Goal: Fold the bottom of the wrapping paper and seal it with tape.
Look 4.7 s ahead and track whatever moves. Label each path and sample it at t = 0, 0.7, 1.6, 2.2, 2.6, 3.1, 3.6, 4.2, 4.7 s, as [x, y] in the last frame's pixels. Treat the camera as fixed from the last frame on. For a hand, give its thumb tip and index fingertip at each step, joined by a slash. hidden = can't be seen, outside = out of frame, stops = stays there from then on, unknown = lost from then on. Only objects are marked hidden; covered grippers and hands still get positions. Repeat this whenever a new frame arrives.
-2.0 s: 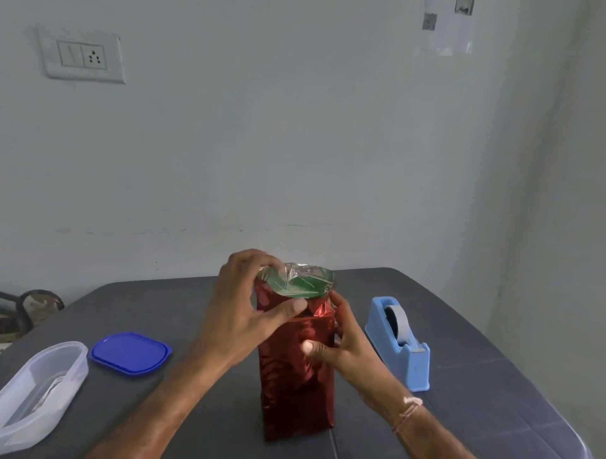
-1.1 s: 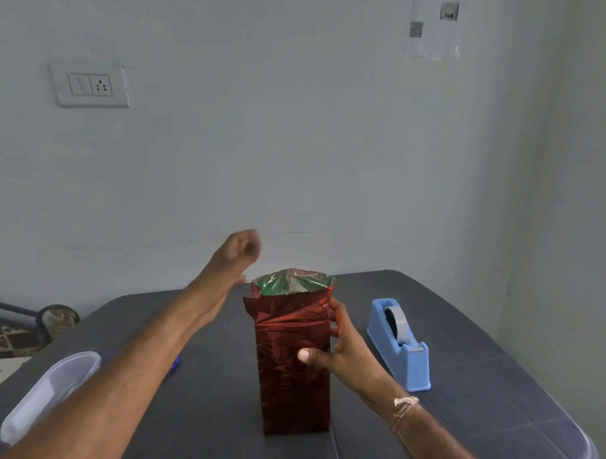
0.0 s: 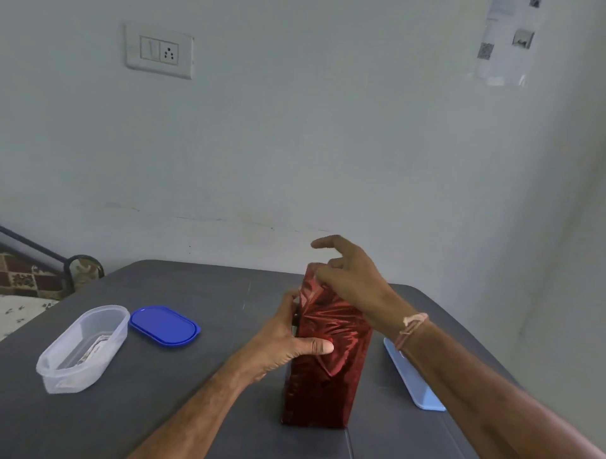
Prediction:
left hand: [333, 348]/[315, 297] [328, 347]/[312, 298] [338, 349]/[313, 278] [328, 313]/[313, 310] [308, 284]/[317, 309] [326, 315]/[327, 303] [334, 317]/[334, 297] [338, 321]/[352, 292] [336, 321]/[346, 296]
right hand: [320, 274]/[310, 247] [328, 225]/[325, 229] [348, 327]/[355, 287] [363, 322]/[345, 299] [369, 305]/[344, 307] [347, 328]/[343, 303] [346, 332]/[343, 304] [347, 335]/[343, 306] [347, 338]/[344, 308]

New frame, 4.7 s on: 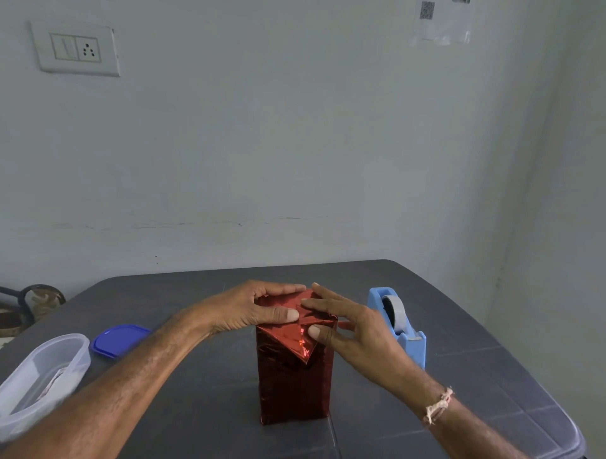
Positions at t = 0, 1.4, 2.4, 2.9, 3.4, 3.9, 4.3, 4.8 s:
left hand: [297, 314]/[308, 286] [301, 324]/[307, 290] [301, 323]/[308, 290] [302, 323]/[303, 299] stops
right hand: [309, 330]/[304, 299] [312, 334]/[306, 305] [313, 339]/[304, 307] [335, 319]/[331, 287] [405, 321]/[411, 334] [406, 328]/[409, 331] [409, 329]/[413, 336] [413, 326]/[417, 338]

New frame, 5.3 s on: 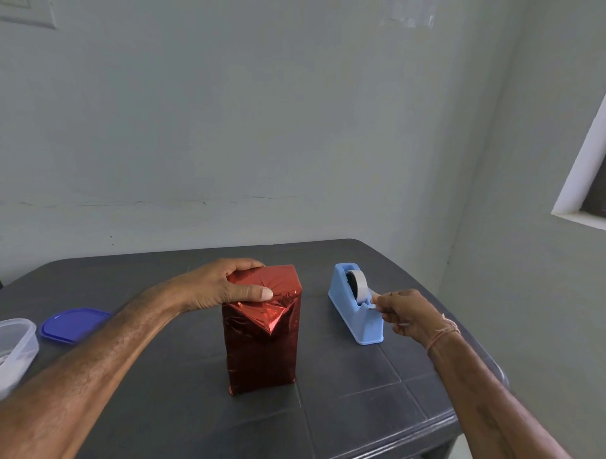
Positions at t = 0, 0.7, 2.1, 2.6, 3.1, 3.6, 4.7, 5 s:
piece of clear tape: hidden hidden [376, 310] [376, 315] [373, 312] [258, 268] [249, 278] [258, 279]
right hand: [374, 302]/[374, 307] [373, 306]/[378, 315] [374, 316]/[375, 325] [377, 317]/[373, 324] [366, 313]/[363, 327] [254, 257]/[267, 271] [308, 248]/[312, 248] [251, 282]/[287, 275]

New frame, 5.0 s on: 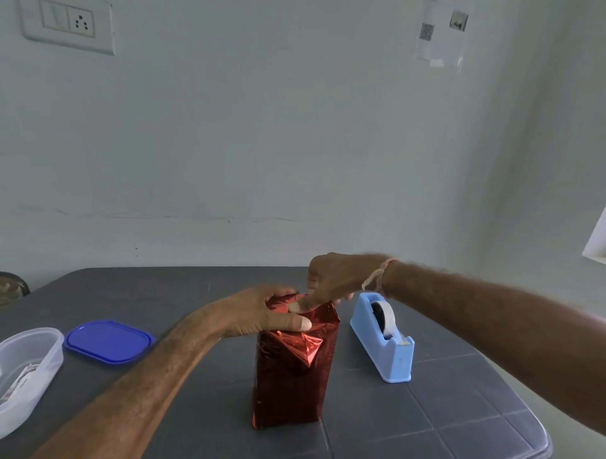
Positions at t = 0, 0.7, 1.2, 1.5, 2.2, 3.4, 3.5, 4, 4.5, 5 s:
left hand: [310, 323]/[307, 303] [311, 323]/[306, 305] [312, 313]/[301, 275] [276, 299]/[276, 289] [268, 306]/[255, 304] [285, 321]/[282, 307] [285, 320]/[281, 302] [284, 314]/[281, 308] [286, 302]/[282, 303] [286, 302]/[284, 307]
right hand: [288, 310]/[322, 305] [289, 294]/[315, 304] [318, 306]/[316, 299] [323, 340]/[317, 303] [322, 323]/[322, 296] [323, 321]/[325, 307] [323, 319]/[324, 306] [319, 307]/[320, 303] [315, 296]/[318, 301] [310, 290]/[315, 299]

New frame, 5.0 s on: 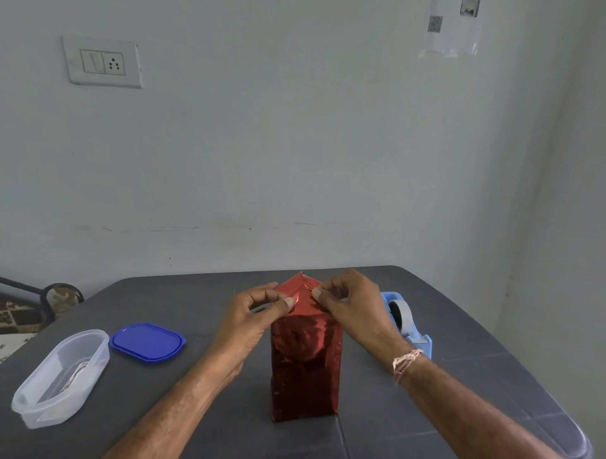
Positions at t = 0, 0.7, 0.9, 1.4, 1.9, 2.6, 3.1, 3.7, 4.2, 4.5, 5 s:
left hand: [292, 301]/[291, 306] [294, 309]/[301, 294] [294, 309]/[302, 298] [307, 295]/[290, 288] [306, 297]/[303, 301] [307, 293]/[304, 302] [307, 294]/[302, 301] stops
right hand: [316, 289]/[320, 298] [311, 294]/[316, 290] [307, 292]/[319, 289] [307, 291]/[321, 291] [309, 288]/[319, 284] [311, 287]/[322, 282] [312, 277]/[318, 279] [396, 301]/[394, 305] [409, 329]/[421, 337] [412, 337]/[419, 341] [418, 333]/[419, 339]

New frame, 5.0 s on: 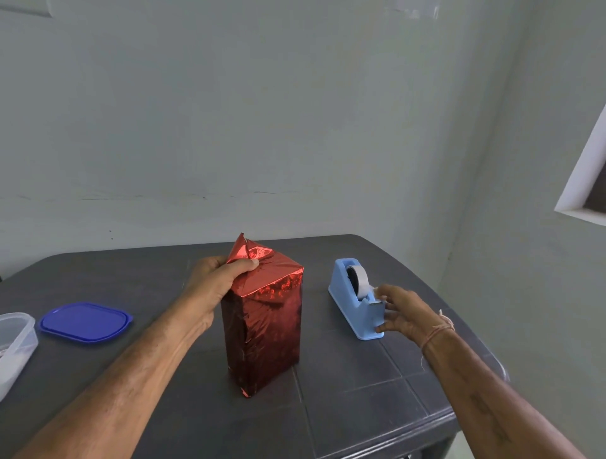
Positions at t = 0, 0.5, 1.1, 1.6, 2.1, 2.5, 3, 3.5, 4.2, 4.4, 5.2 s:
piece of clear tape: hidden [375, 302] [378, 309] [379, 323] [288, 250] [270, 255] [278, 267] [272, 268] [269, 267] [272, 264] [263, 263]
right hand: [373, 295]/[374, 301] [373, 308]/[375, 316] [379, 313]/[375, 321] [375, 328]/[373, 335] [288, 242]/[296, 252] [263, 254]/[271, 256] [284, 266]/[294, 258] [272, 264]/[302, 253] [262, 261]/[282, 268] [268, 258]/[281, 264] [279, 253]/[282, 263]

